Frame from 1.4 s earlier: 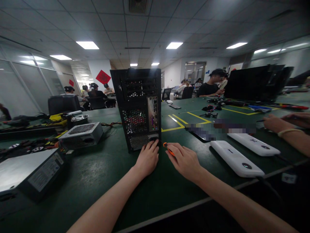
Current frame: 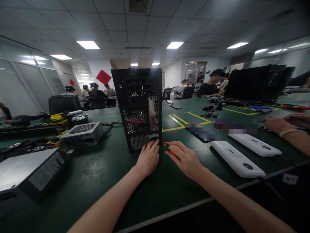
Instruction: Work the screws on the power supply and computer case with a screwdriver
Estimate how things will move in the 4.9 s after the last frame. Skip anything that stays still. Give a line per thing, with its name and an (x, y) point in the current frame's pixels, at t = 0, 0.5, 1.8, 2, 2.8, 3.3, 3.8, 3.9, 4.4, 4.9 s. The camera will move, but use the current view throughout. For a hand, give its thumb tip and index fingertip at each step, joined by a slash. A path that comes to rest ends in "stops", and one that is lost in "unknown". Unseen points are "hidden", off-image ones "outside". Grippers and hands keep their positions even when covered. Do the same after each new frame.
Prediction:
orange and black screwdriver: (171, 150) (171, 150) (162, 151) (161, 152) (156, 151) (162, 152) (161, 156) (162, 154) (163, 154) (164, 152)
right hand: (170, 153)/(167, 150) (171, 153)/(168, 148) (165, 157)/(162, 155) (165, 158)/(160, 155) (156, 158)/(152, 156) (159, 155)/(161, 152) (158, 156)/(159, 156) (158, 155)/(159, 154) (159, 155)/(160, 152) (161, 153)/(161, 151)

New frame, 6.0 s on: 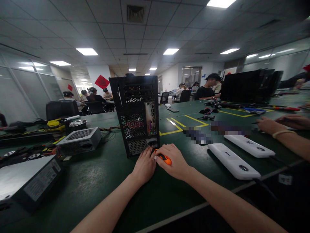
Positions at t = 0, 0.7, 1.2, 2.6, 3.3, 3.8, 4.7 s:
orange and black screwdriver: (162, 157) (162, 158) (162, 158) (161, 158) (158, 163) (161, 160) (160, 162)
left hand: (155, 160)/(157, 151) (155, 160)/(158, 150) (155, 160)/(157, 151) (152, 149)/(154, 147) stops
right hand: (158, 158)/(158, 157) (160, 160)/(158, 159) (159, 160)/(158, 160) (160, 160)/(158, 157) (156, 165)/(156, 163) (157, 162)/(157, 159) (156, 163)/(155, 161)

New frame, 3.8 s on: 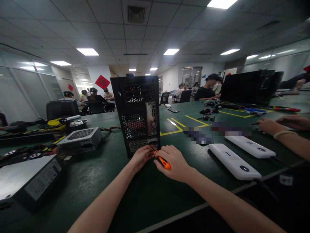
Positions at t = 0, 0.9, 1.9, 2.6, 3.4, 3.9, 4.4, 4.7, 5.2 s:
orange and black screwdriver: (161, 160) (160, 162) (161, 161) (160, 163) (168, 152) (169, 153) (164, 156) (163, 157) (162, 162)
right hand: (158, 162)/(157, 159) (156, 163)/(155, 161) (157, 162)/(156, 158) (157, 165)/(156, 162) (166, 153)/(164, 152) (166, 154)/(164, 152) (161, 159)/(158, 156) (161, 159)/(158, 156) (160, 163)/(157, 160)

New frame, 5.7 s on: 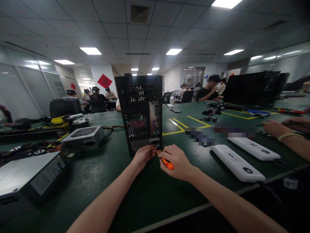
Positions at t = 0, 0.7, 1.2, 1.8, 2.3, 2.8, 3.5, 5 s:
orange and black screwdriver: (164, 161) (163, 161) (164, 159) (163, 161) (163, 160) (163, 159) (163, 157) (160, 156)

